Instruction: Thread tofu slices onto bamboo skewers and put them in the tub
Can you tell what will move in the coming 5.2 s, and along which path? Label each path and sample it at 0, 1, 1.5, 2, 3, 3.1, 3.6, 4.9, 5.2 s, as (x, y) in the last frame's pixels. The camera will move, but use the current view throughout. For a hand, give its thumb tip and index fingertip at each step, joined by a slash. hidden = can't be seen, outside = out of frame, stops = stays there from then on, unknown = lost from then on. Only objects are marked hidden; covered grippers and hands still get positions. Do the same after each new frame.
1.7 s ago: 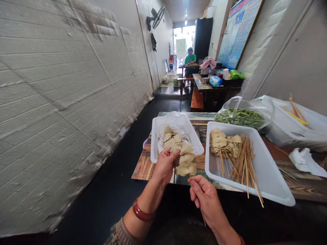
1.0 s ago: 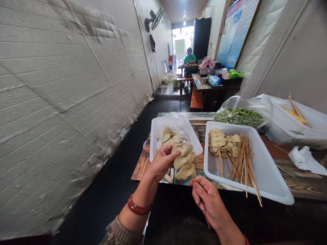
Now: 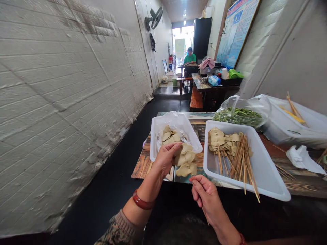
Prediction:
bamboo skewer with tofu slices: (186, 166) (188, 157) (187, 164) (199, 170) (203, 152) (203, 152) (197, 162) (186, 168) (185, 168)
left hand: (182, 145)/(183, 145) (185, 157)/(187, 156) (185, 161)/(187, 159) (160, 152)/(164, 150) (175, 136)/(179, 137) (175, 135)/(176, 137) (171, 135)/(168, 136) (171, 141)/(168, 140) (171, 142)/(167, 136)
right hand: (192, 179)/(190, 183) (189, 170)/(187, 173) (189, 176)/(189, 174) (205, 188)/(204, 189) (206, 162)/(204, 170) (207, 163)/(205, 171) (203, 175)/(202, 181) (192, 182)/(192, 186) (191, 181)/(190, 187)

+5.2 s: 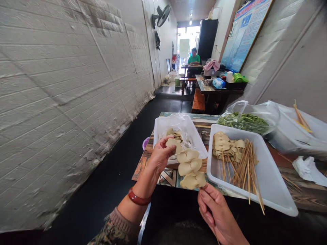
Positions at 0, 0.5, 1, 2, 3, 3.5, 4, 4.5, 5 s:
tofu slice: (174, 146) (176, 146) (178, 144) (181, 146) stops
left hand: (178, 146)/(173, 139) (179, 147)/(173, 143) (177, 143)/(172, 139) (181, 146)/(177, 141) (181, 145)/(177, 140) (180, 144)/(175, 140) (181, 144)/(176, 139) (183, 146)/(178, 141) (184, 147)/(179, 143)

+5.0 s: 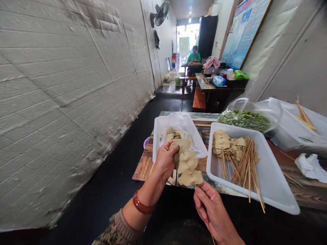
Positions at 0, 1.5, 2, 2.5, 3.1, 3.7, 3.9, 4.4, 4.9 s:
left hand: (182, 145)/(178, 141) (184, 146)/(181, 145) (184, 145)/(184, 147) (183, 144)/(182, 145) (183, 145)/(182, 145) (183, 146)/(181, 148) (184, 147)/(180, 150) (183, 144)/(182, 149) (184, 145)/(183, 148)
right hand: (193, 186)/(194, 192) (192, 185)/(191, 190) (191, 184)/(191, 191) (191, 183)/(189, 188) (190, 184)/(189, 193) (189, 184)/(190, 194) stops

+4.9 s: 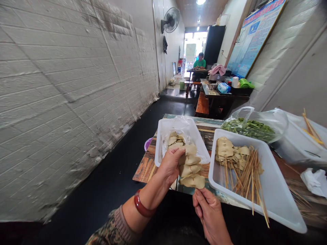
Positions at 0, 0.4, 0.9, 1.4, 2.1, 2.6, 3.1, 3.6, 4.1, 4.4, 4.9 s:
bamboo skewer with tofu slices: (192, 176) (192, 176) (192, 177) (192, 177) (192, 177) (193, 175) (193, 175) (194, 173) (195, 172) (190, 172) (185, 172)
tofu slice: (188, 150) (189, 151) (187, 150) (188, 152) (188, 151) (190, 150) (191, 149) (193, 149) (195, 150) (190, 150) (186, 151)
left hand: (189, 149)/(187, 152) (190, 150)/(187, 153) (188, 148)/(186, 153) (190, 150)/(188, 155) (191, 151)/(188, 153) (191, 149)/(185, 148) (193, 150)/(187, 149) (194, 151)/(188, 149) (193, 148)/(192, 147) (190, 149)/(187, 151) (186, 149)/(184, 155)
right hand: (194, 190)/(193, 201) (194, 190)/(194, 201) (194, 192)/(194, 204) (195, 192)/(194, 202) (196, 191)/(194, 196) (197, 190)/(195, 196) (197, 188)/(194, 193) (199, 185)/(194, 186) (201, 184)/(198, 180) (198, 190)/(194, 184) (193, 191)/(189, 192)

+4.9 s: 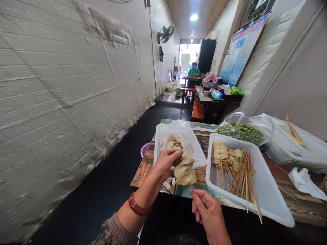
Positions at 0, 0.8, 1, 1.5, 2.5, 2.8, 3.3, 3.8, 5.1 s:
bamboo skewer with tofu slices: (184, 174) (185, 167) (190, 160) (186, 160) (198, 166) (196, 168) (195, 169) (195, 169) (189, 162)
tofu slice: (184, 154) (185, 151) (188, 145) (185, 146) (194, 148) (190, 149) (189, 151) (188, 152) (185, 145)
left hand: (185, 152)/(183, 157) (185, 148)/(183, 149) (176, 145)/(180, 145) (188, 158)/(190, 156) (197, 157)/(194, 154) (195, 157)/(188, 157) (200, 160)/(195, 155) (198, 157)/(194, 153) (177, 149)/(186, 153)
right hand: (193, 192)/(188, 194) (192, 187)/(188, 186) (194, 180)/(189, 180) (190, 181)/(185, 182) (200, 182)/(196, 185) (199, 183)/(193, 185) (196, 186)/(191, 189) (196, 187)/(192, 193) (196, 189)/(192, 189)

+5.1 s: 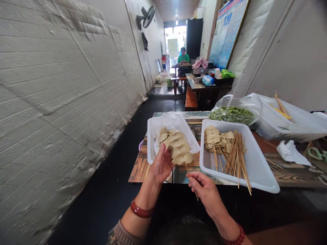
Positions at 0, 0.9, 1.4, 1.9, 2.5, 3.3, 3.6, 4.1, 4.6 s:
bamboo skewer with tofu slices: (181, 152) (188, 144) (183, 146) (194, 142) (220, 134) (213, 137) stops
tofu slice: (176, 137) (184, 127) (179, 130) (191, 122) (216, 121) (211, 127) stops
bare bamboo skewer: hidden hidden hidden hidden hidden hidden hidden (243, 168) (248, 187)
left hand: (166, 142)/(176, 144) (179, 150)/(180, 149) (187, 149)/(185, 148) (185, 145)/(185, 142) (187, 158)/(190, 158) (188, 156)/(191, 158) (187, 157)/(190, 158) (186, 162)/(188, 161) (186, 165)/(188, 164)
right hand: (189, 177)/(186, 177) (192, 169)/(189, 169) (190, 171)/(186, 173) (207, 169)/(202, 170) (228, 143)/(229, 146) (211, 150)/(214, 152) (228, 144)/(226, 146) (230, 155)/(232, 159) (245, 160)/(245, 144)

